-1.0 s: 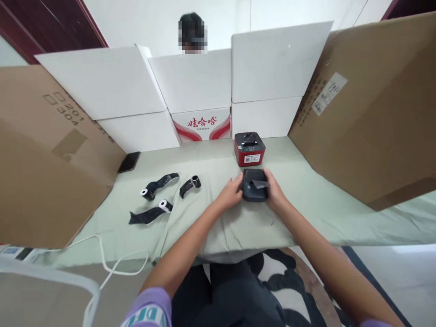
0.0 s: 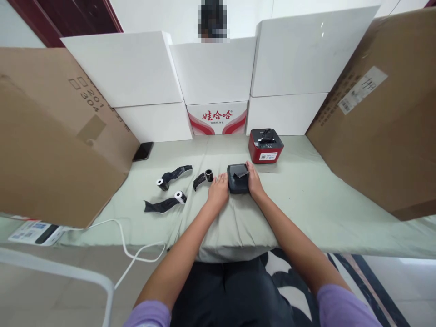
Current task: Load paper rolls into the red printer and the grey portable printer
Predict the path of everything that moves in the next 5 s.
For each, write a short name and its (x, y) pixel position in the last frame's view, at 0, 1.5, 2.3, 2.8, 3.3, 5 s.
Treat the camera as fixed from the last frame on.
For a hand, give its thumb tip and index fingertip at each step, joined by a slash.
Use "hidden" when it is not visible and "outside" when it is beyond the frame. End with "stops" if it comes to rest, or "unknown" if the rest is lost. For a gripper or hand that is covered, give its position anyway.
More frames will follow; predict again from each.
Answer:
white paper roll with black tail: (181, 197) (181, 197) (181, 197) (181, 197) (181, 197) (224, 171)
white paper roll with short black tail: hidden hidden (239, 171) (240, 171) (224, 148) (208, 163)
right hand: (250, 163)/(244, 161) (252, 163)/(246, 161) (245, 164)/(242, 162) (246, 173)/(241, 171) (226, 155)/(230, 146) (223, 170)/(228, 154)

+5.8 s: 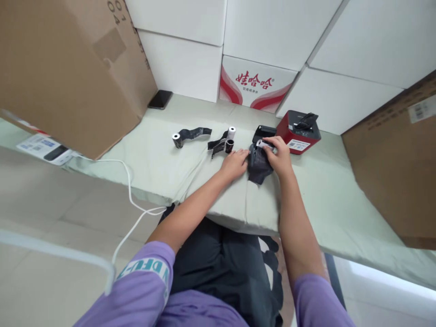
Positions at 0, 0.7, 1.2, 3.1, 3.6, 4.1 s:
red printer: (300, 133) (300, 133) (300, 133) (297, 133) (286, 135) (272, 151)
grey portable printer: (260, 156) (261, 159) (262, 160) (314, 172) stops
left hand: (245, 162)/(251, 152) (245, 162)/(251, 153) (245, 160)/(255, 144) (248, 156)/(251, 143) (273, 140)/(277, 126) (255, 162)/(259, 144)
right hand: (265, 147)/(261, 141) (272, 139)/(278, 126) (267, 152)/(268, 137) (315, 129)/(315, 131) (294, 135)/(292, 132) (295, 147)/(283, 149)

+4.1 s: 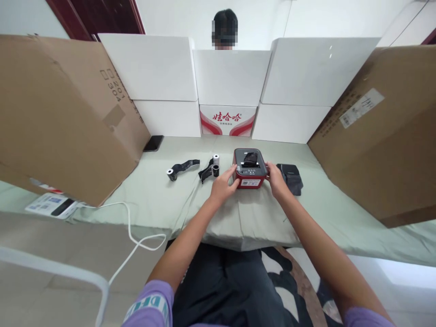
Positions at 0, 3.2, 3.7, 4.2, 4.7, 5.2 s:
left hand: (238, 180)/(238, 164) (230, 181)/(232, 160) (230, 181)/(232, 160) (232, 165)/(239, 160) (245, 163)/(247, 162) unknown

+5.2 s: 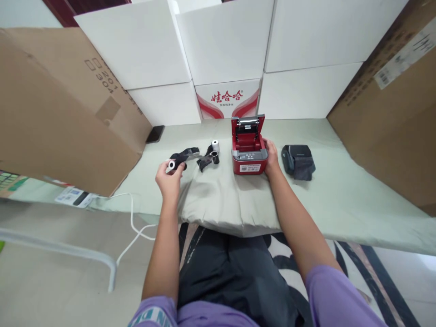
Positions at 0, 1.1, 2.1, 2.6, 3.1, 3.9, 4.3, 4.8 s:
black paper roll with white core: (176, 158) (176, 158) (176, 158) (167, 161) (184, 149) (247, 145) (248, 150) (247, 154)
black paper roll with white core: hidden (171, 176) (184, 171) stops
right hand: (268, 138)/(262, 139) (267, 138)/(261, 140) (265, 138)/(261, 140) (265, 139)/(261, 140) (265, 138)/(261, 141) (264, 139)/(260, 141) (268, 132)/(263, 126) (268, 130)/(262, 122)

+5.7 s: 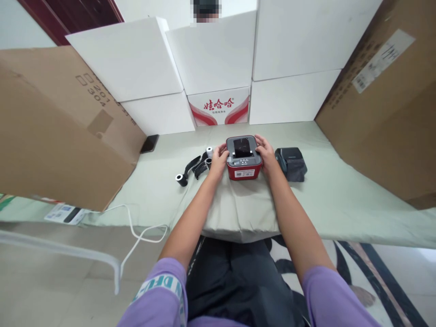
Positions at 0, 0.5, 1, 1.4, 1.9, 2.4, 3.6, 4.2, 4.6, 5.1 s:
red printer: (243, 157) (243, 157) (264, 133) stops
grey portable printer: (291, 163) (291, 163) (291, 163) (291, 164) (241, 172) (237, 175) stops
left hand: (229, 151)/(228, 143) (244, 173)/(231, 150) (268, 143)/(257, 125) (273, 164)/(267, 148) (237, 186)/(236, 163) (239, 187)/(229, 166) stops
right hand: (254, 148)/(253, 137) (256, 152)/(251, 155) (273, 124)/(274, 129) (300, 146)/(294, 147) (250, 156)/(251, 153) (250, 157)/(246, 155) (252, 157)/(249, 153) (260, 159)/(255, 158) (251, 160)/(249, 156) (249, 166)/(245, 164)

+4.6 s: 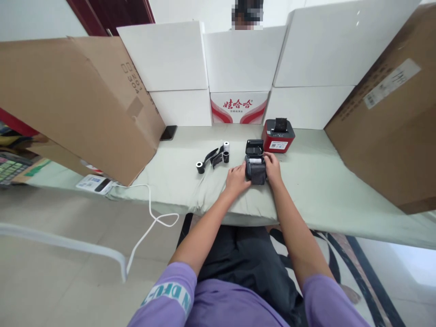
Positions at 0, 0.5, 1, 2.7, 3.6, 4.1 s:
white paper roll with black tail: (255, 161) (256, 160) (251, 145) (218, 173) stops
thin black paper roll: (225, 157) (225, 157) (225, 157) (227, 157) (252, 153) (259, 156)
right hand: (265, 157)/(263, 154) (261, 163)/(257, 161) (254, 149)/(258, 144) (220, 168)/(221, 161) (249, 153)/(249, 144) (258, 155)/(251, 149)

